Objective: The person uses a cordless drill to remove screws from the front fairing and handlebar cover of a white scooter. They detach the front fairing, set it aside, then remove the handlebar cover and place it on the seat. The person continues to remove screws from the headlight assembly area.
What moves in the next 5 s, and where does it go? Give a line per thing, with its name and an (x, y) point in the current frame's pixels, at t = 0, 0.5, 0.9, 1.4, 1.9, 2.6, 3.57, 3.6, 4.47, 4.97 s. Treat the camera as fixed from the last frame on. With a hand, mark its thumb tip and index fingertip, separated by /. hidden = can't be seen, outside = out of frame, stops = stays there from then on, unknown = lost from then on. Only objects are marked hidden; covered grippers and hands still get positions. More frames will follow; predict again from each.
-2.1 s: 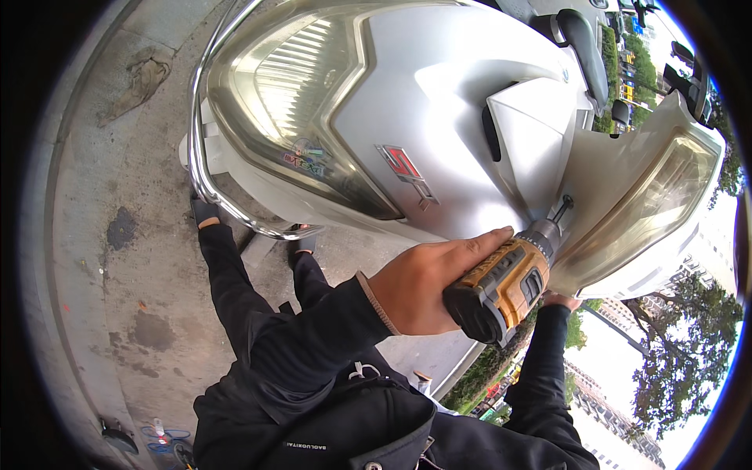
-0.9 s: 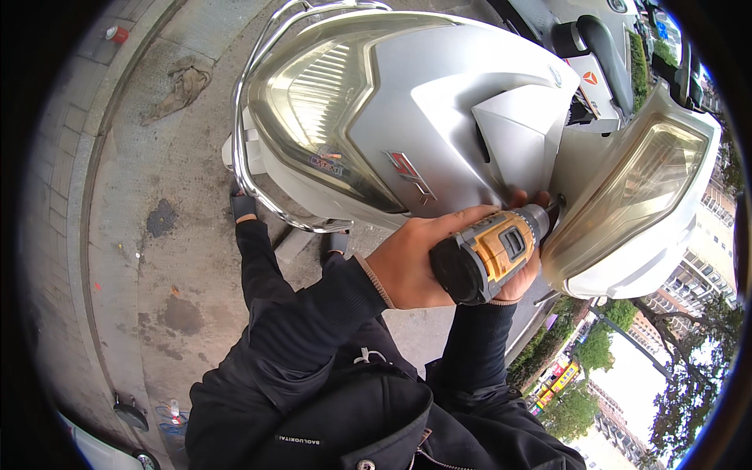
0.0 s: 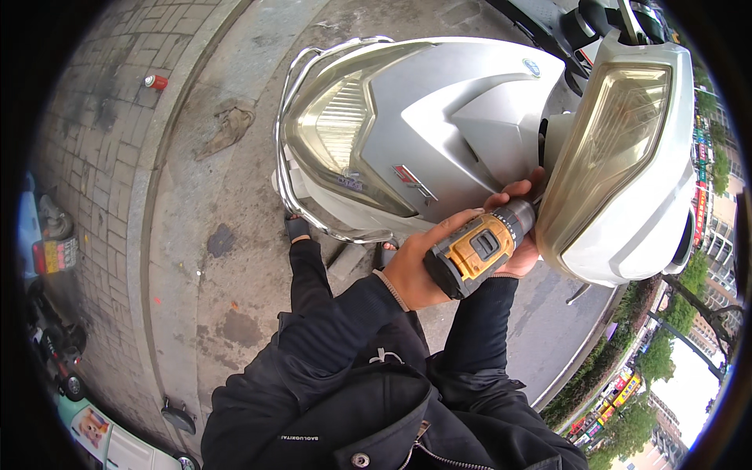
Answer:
yellow and black cordless drill: (479, 249) (479, 248) (489, 258) (483, 272) (482, 268) (487, 257) (480, 256) (480, 257) (433, 266) (421, 360)
left hand: (472, 287)/(475, 206) (473, 290)/(471, 206) (484, 286)/(481, 209) (473, 294)/(477, 225) (474, 291)/(480, 218) (479, 290)/(485, 204) (469, 298)/(476, 204) (469, 297)/(476, 205) (427, 300)/(439, 220) (401, 384)/(439, 332)
right hand: (565, 220)/(551, 177) (565, 218)/(547, 173) (561, 213)/(545, 174) (557, 238)/(559, 181) (553, 240)/(559, 181) (555, 238)/(559, 180) (552, 237)/(558, 181) (553, 236)/(558, 182) (521, 254)/(506, 218) (393, 374)/(398, 316)

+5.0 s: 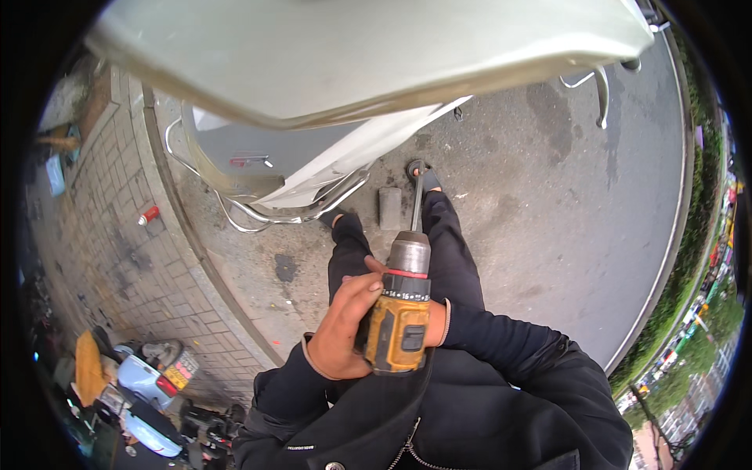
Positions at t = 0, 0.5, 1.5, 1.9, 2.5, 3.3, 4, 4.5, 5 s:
yellow and black cordless drill: (401, 317) (465, 252) (419, 243) (420, 227) (408, 227) (501, 224) (554, 239) (601, 161) (609, 109)
white and grey scooter handlebar assembly: (364, 53) (364, 53) (364, 53) (364, 53) (364, 53) outside hidden hidden hidden
left hand: (393, 352)/(377, 286) (299, 197)/(261, 153) (136, 90)/(127, 67) (98, 123)/(113, 90) (92, 110)/(95, 94) unknown
right hand: (378, 344)/(356, 277) (458, 249)/(445, 231) (410, 259)/(405, 244) (410, 238)/(404, 225) (396, 240)/(394, 235) (488, 229)/(487, 222) (549, 254)/(549, 252) (602, 187)/(594, 176) (621, 138)/(605, 123)

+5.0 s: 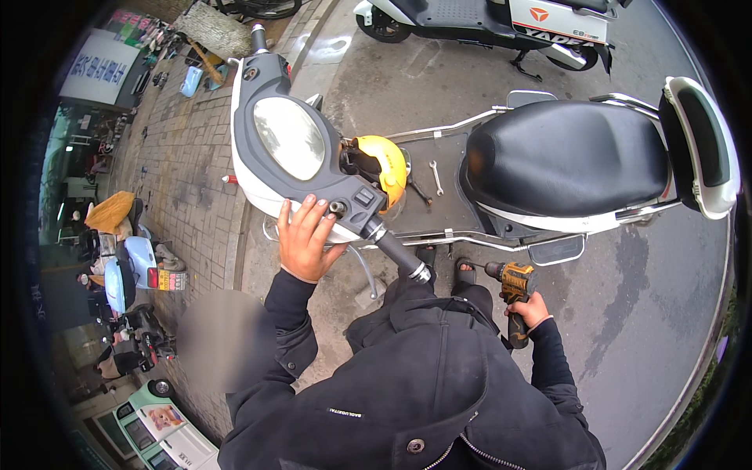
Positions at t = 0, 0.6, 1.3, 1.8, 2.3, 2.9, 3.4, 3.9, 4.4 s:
yellow and black cordless drill: (515, 283) (522, 285) (523, 293) (529, 289) (533, 286) (538, 242) (541, 206) (557, 143) (557, 143)
white and grey scooter handlebar assembly: (286, 147) (291, 151) (301, 150) (296, 150) (307, 145) (288, 152) (279, 157) (281, 147) (296, 118)
left hand: (341, 241)/(331, 216) (276, 178)/(252, 198) (280, 221)/(312, 209) (285, 228)/(311, 202) (278, 222)/(299, 206) (278, 226)/(297, 197) (308, 230)/(335, 205) (321, 220)/(301, 233) (353, 224)/(293, 235)
right hand: (511, 310)/(506, 294) (519, 306)/(517, 299) (518, 312)/(517, 306) (523, 309)/(523, 302) (530, 310)/(530, 297) (530, 273)/(525, 249) (544, 234)/(551, 197) (575, 164)/(567, 130) (482, 174)/(480, 136)

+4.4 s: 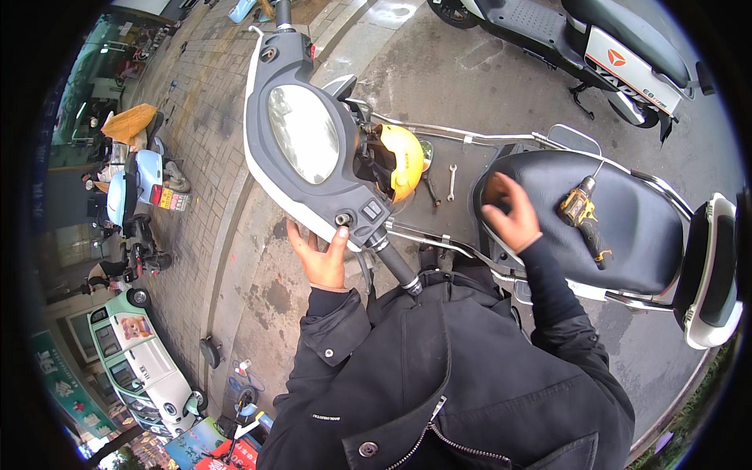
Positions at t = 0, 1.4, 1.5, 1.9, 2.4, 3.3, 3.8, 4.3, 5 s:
white and grey scooter handlebar assembly: (302, 139) (301, 140) (302, 139) (306, 137) (294, 137) (294, 145) (306, 139) (308, 138) (317, 133)
left hand: (346, 229)/(289, 219) (291, 241)/(330, 227) (292, 234)/(335, 215) (296, 236)/(329, 201) (284, 234)/(305, 208) (293, 240)/(305, 218) (298, 231)/(317, 210) (300, 226)/(320, 204) (291, 201)/(312, 183)
right hand: (490, 215)/(503, 176) (391, 206)/(369, 217) (383, 222)/(364, 222) (390, 206)/(373, 210) (352, 232)/(349, 220) (366, 220)/(358, 215) (358, 181)/(348, 203) (357, 182)/(351, 200) (360, 174)/(358, 189)

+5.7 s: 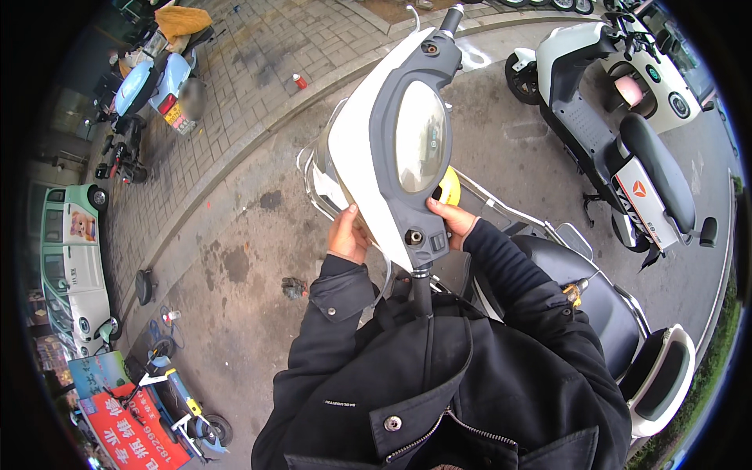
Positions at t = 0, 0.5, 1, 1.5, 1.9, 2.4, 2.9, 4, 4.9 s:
left hand: (354, 206)/(358, 197) (399, 270)/(404, 257) (398, 273)/(399, 262) (394, 272)/(399, 263) (374, 221)/(360, 201) (360, 119)/(347, 105) (350, 123)/(340, 111) (403, 32)/(401, 34) (406, 23)/(398, 30)
right hand: (427, 199)/(411, 209) (422, 268)/(413, 222) (423, 264)/(407, 226) (423, 263)/(408, 227) (419, 272)/(407, 225) (441, 215)/(447, 181) (418, 28)/(412, 30) (402, 54)/(411, 34) (398, 54)/(401, 38)

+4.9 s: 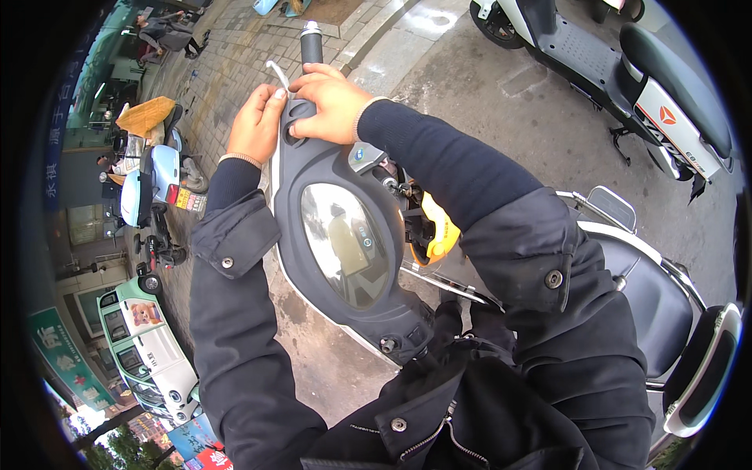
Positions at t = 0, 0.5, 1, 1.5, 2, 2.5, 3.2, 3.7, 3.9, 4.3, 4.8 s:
yellow and black cordless drill: (619, 283) (619, 283) (619, 283) (619, 283) (619, 283) (619, 283) (619, 283) (619, 283) (605, 308) (615, 244) (475, 161)
white and grey scooter handlebar assembly: (343, 244) (345, 240) (342, 231) (334, 228) (333, 229) (332, 228) (341, 232) (344, 230) (345, 232) (346, 230) (338, 224)
left hand: (281, 90)/(284, 97) (321, 238)/(264, 196) (342, 281)/(276, 264) (334, 292)/(277, 269) (345, 288)/(273, 272) (346, 286)/(265, 272) (317, 276)/(271, 256) (318, 269)/(275, 251) (323, 269)/(280, 251) (329, 274)/(287, 255) (340, 286)/(281, 267)
right hand: (294, 133)/(296, 100) (370, 100)/(343, 121) (361, 116)/(314, 128) (356, 188)/(346, 190) (360, 200)/(349, 177) (400, 235)/(406, 212) (489, 287)/(500, 269) (597, 335)/(616, 308) (610, 340)/(624, 312) (609, 279)/(602, 262) (470, 213)/(461, 189)

